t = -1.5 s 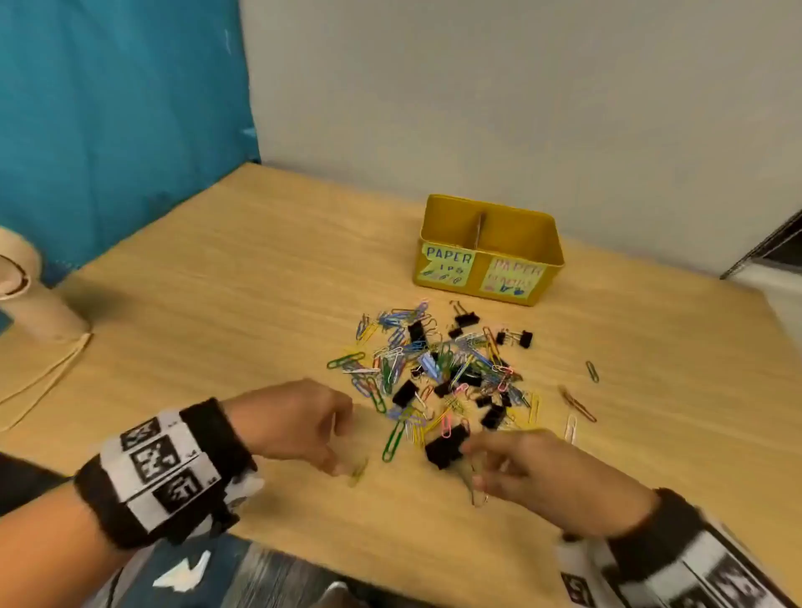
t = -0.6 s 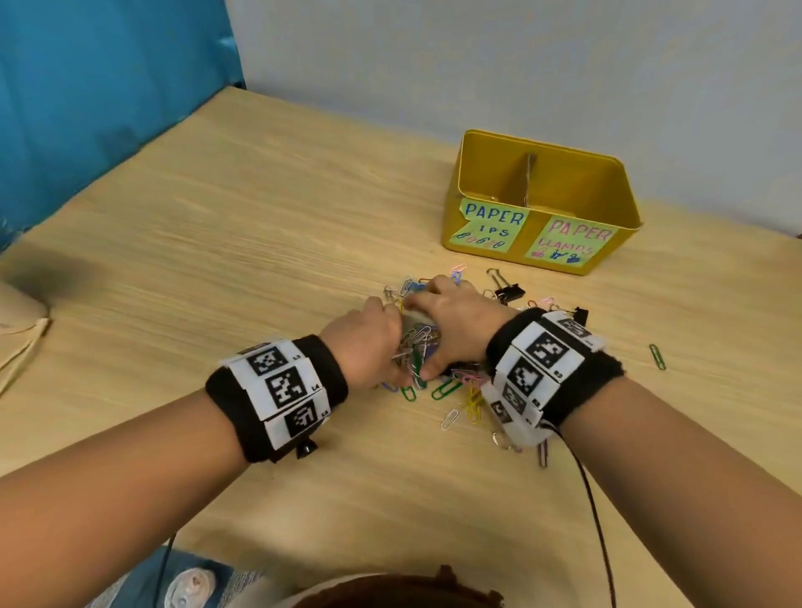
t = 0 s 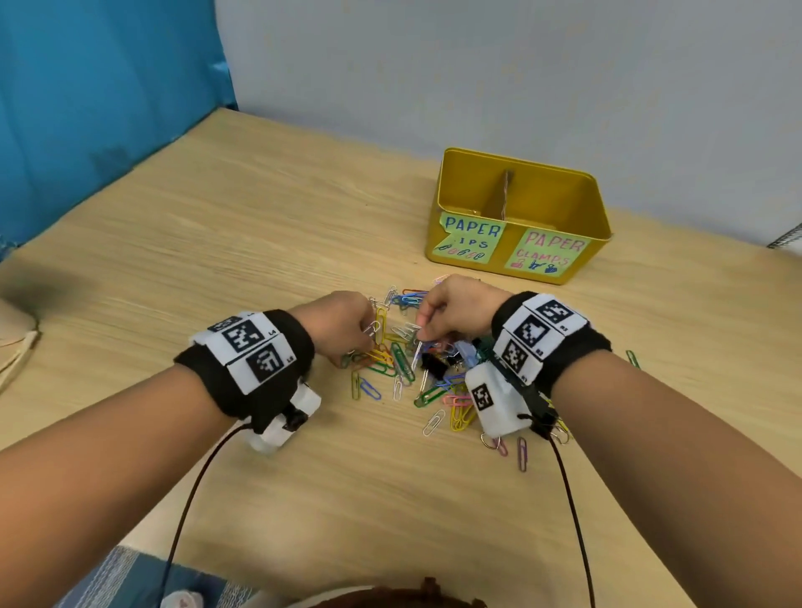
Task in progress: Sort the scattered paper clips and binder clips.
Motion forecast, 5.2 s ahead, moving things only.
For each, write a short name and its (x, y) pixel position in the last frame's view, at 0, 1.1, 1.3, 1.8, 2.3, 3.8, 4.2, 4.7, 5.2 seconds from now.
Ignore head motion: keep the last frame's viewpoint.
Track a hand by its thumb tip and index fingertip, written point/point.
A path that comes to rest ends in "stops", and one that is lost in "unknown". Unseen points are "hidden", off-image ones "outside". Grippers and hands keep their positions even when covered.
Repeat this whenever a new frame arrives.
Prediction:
bunch of colored paper clips: (396, 345) (426, 363) (426, 363) (388, 350) (401, 326) (445, 378) (428, 373) (400, 362) (427, 376)
left hand: (372, 341)/(362, 341) (419, 228)/(422, 216) (394, 326)/(413, 308) (373, 354)/(384, 326) (373, 333)/(372, 332) (383, 366)/(403, 341) (371, 358)/(391, 342) (388, 382)/(392, 339) (388, 359)/(394, 357)
right hand: (419, 339)/(421, 333) (462, 191)/(448, 193) (427, 281)/(417, 283) (400, 377)/(393, 314) (427, 322)/(422, 317) (443, 291)/(431, 285) (423, 310)/(402, 315) (408, 377)/(397, 339) (435, 351)/(419, 344)

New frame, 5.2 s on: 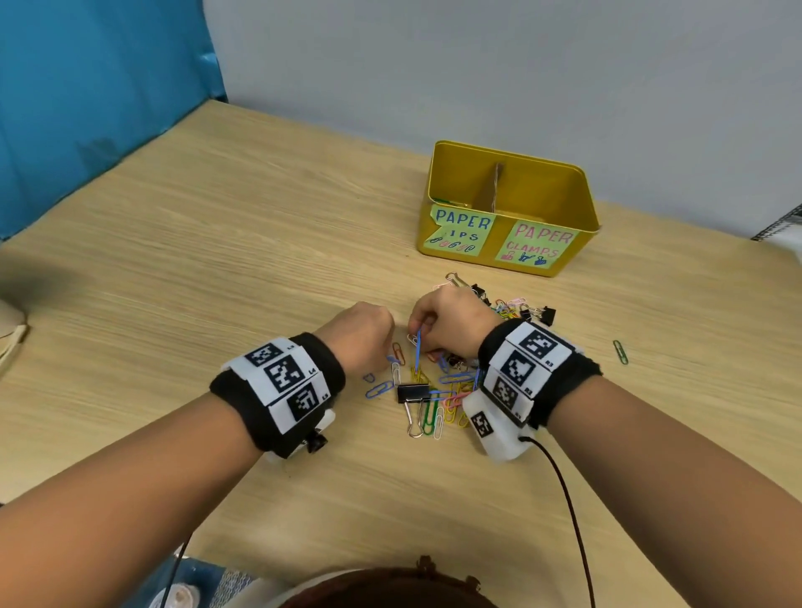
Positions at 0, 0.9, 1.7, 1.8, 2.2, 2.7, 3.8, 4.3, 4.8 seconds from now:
bunch of colored paper clips: (419, 366) (449, 383) (449, 383) (449, 383) (449, 383) (449, 383) (449, 383) (449, 383) (422, 385)
black binder clip: (414, 394) (414, 394) (414, 394) (414, 394) (414, 394) (414, 394) (415, 384) (417, 387) (431, 350)
black binder clip: hidden (464, 312) (393, 269) stops
light blue binder clip: (463, 340) (463, 340) (463, 340) (463, 340) (463, 340) (463, 340) (408, 271) (403, 277) (403, 277)
left hand: (380, 350)/(386, 349) (460, 197)/(474, 194) (390, 285)/(399, 242) (407, 284)/(428, 251) (434, 339)/(442, 308) (419, 335)/(431, 329) (397, 305)/(401, 281) (402, 351)/(425, 323) (378, 381)/(429, 359)
right hand: (426, 342)/(411, 335) (494, 184)/(485, 176) (500, 294)/(467, 283) (497, 305)/(462, 302) (498, 307)/(455, 292) (490, 315)/(469, 324) (433, 375)/(431, 365) (453, 330)/(427, 331) (423, 361)/(436, 348)

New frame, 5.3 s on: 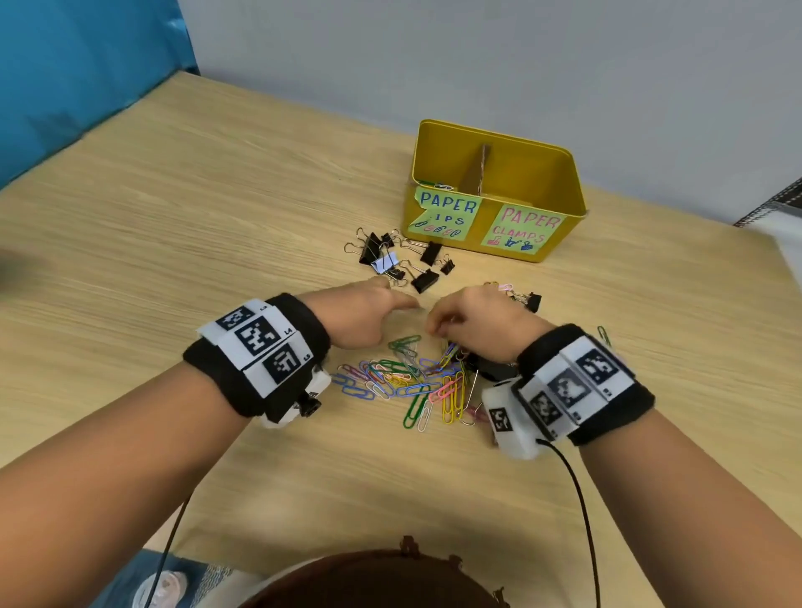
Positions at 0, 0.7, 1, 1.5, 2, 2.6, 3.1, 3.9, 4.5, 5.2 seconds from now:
bunch of colored paper clips: (407, 380) (407, 380) (407, 380) (407, 380) (407, 380) (419, 392) (431, 401) stops
black binder clip: (425, 281) (425, 281) (425, 281) (425, 281) (425, 281) (425, 281) (421, 271) (393, 261) stops
black binder clip: hidden (480, 347) (492, 333) (478, 340) (424, 291) stops
small black binder clip: hidden (456, 352) (379, 300) stops
left hand: (379, 329)/(421, 301) (457, 372)/(451, 328) (403, 333)/(396, 334) (438, 352)/(448, 327) (410, 300)/(415, 252) (426, 377)/(455, 341) (437, 358)/(453, 300) (443, 361)/(460, 335) (452, 341)/(502, 320) (430, 351)/(478, 333)
right hand: (446, 321)/(426, 330) (488, 338)/(459, 324) (471, 340)/(468, 319) (448, 352)/(449, 340) (499, 305)/(489, 297) (494, 275)/(473, 268) (482, 302)/(446, 283) (509, 300)/(471, 297) (563, 314)/(534, 317) (515, 318)/(487, 314)

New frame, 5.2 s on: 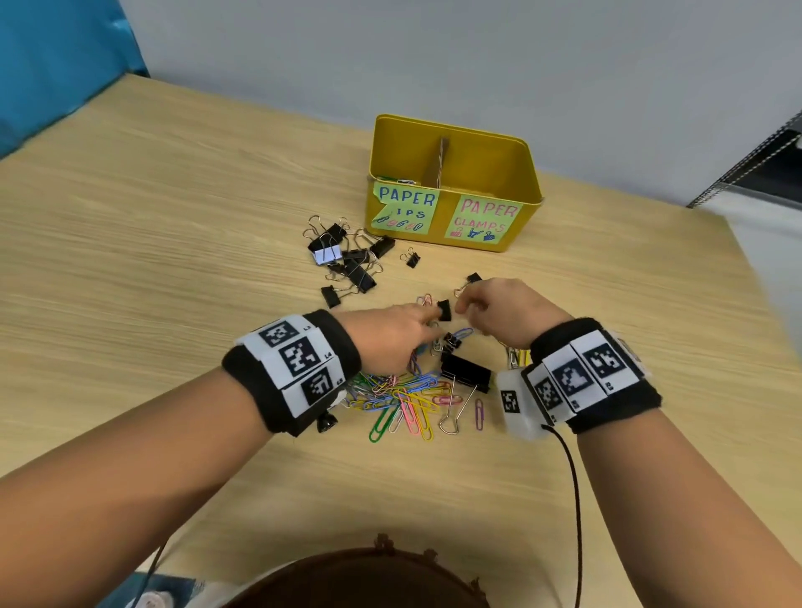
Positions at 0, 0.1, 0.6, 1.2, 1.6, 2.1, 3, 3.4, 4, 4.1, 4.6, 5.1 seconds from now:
bunch of colored paper clips: (401, 396) (399, 397) (391, 397) (399, 402) (391, 404) (391, 404) (391, 404) (391, 404) (396, 417) (402, 413) (425, 414) (388, 383)
large black binder clip: (465, 371) (465, 371) (465, 371) (465, 371) (428, 312) (415, 281) (415, 281) (408, 264) stops
left hand: (397, 345)/(445, 324) (392, 353)/(434, 340) (359, 350)/(407, 342) (402, 364)/(423, 361) (413, 383)/(395, 382) (408, 346)/(416, 319) (405, 362)/(421, 337) (427, 327)/(447, 289) (435, 386)/(420, 391) (437, 367)/(444, 369) (479, 382)/(466, 378) (477, 443)/(491, 400)
right hand: (478, 307)/(453, 305) (476, 318)/(433, 300) (465, 301)/(428, 293) (486, 302)/(477, 303) (428, 331)/(442, 320) (466, 298)/(452, 272) (490, 302)/(456, 277) (500, 331)/(468, 332) (544, 329)/(520, 322) (511, 345)/(488, 338) (543, 394)/(547, 370) (572, 331)/(560, 322)

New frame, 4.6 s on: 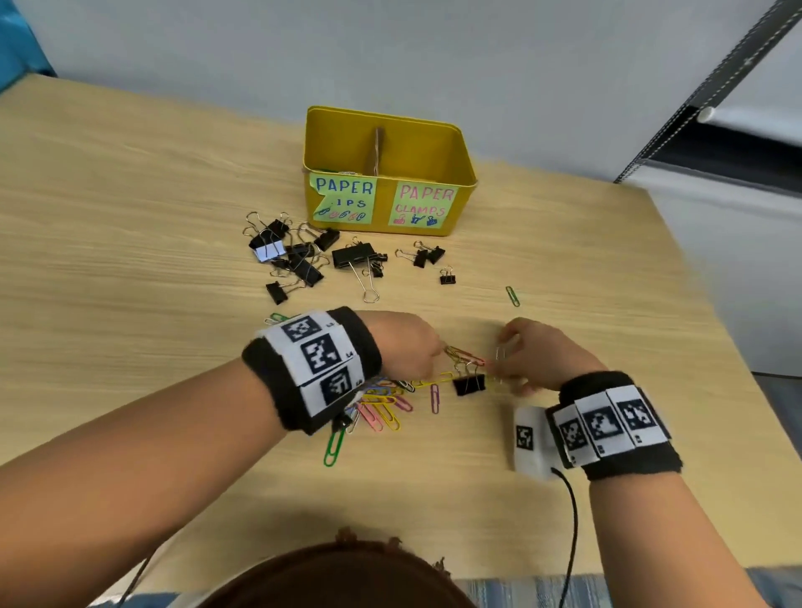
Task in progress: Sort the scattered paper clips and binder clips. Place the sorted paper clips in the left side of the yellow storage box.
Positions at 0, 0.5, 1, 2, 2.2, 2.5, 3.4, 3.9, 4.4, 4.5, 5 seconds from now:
bunch of colored paper clips: (382, 399) (342, 372) (374, 396) (332, 382) (336, 383) (335, 387) (344, 382) (343, 367) (354, 189) (351, 118) (337, 168)
black binder clip: (469, 384) (469, 384) (470, 402) (479, 316) stops
left hand: (431, 361)/(420, 359) (432, 419)/(445, 377) (410, 363)/(438, 328) (254, 383)/(296, 342) (259, 398)/(295, 359) (261, 447)/(270, 396) (329, 434)/(329, 347) (306, 370)/(319, 354) (320, 211)/(329, 192) (328, 154)/(331, 132) (345, 143)/(330, 111)
right hand: (492, 366)/(495, 343) (515, 304)/(505, 297) (453, 381)/(464, 358) (429, 406)/(421, 363) (401, 414)/(393, 373) (401, 335)/(366, 309) (341, 422)/(347, 344) (379, 369)/(362, 351) (395, 197)/(375, 165) (383, 134)/(373, 99) (361, 135)/(341, 118)

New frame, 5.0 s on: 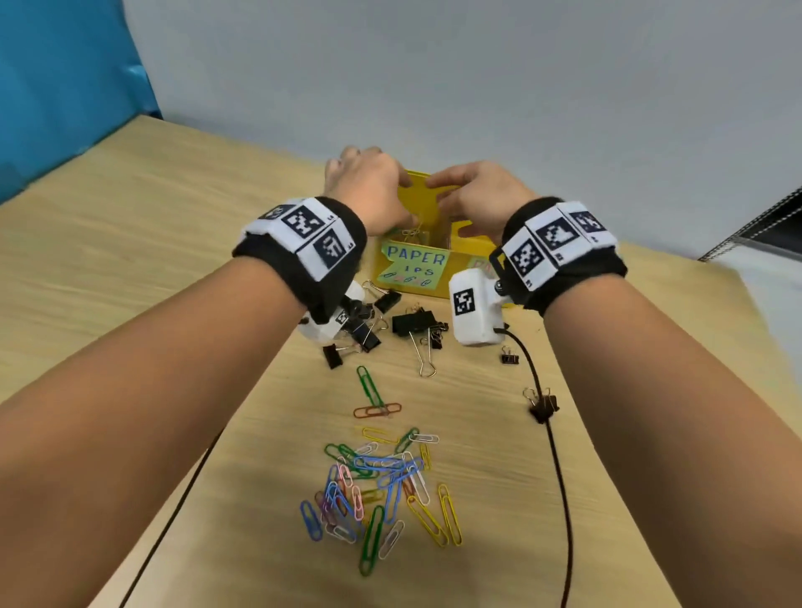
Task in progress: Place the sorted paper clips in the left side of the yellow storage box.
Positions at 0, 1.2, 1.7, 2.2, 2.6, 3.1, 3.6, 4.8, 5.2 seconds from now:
handful of colored paper clips: (378, 486) (377, 479) (394, 423) (440, 170) (409, 238) hidden hidden hidden hidden
small bunch of colored paper clips: hidden hidden (366, 489) (366, 489) (366, 489) (365, 505) (370, 482) (377, 476) (379, 456)
left hand: (423, 214)/(411, 179) (348, 506)/(364, 444) (353, 433)/(366, 420) (426, 195)/(424, 184) (407, 218)/(416, 211) (319, 529)/(353, 477) (354, 489)/(373, 447) (355, 506)/(366, 459) (352, 449)/(358, 446)
right hand: (441, 206)/(421, 186) (373, 500)/(373, 437) (414, 432)/(416, 418) (440, 178)/(450, 159) (448, 220)/(430, 189) (411, 481)/(383, 468) (386, 492)/(381, 454) (370, 507)/(369, 456) (382, 467)/(374, 453)

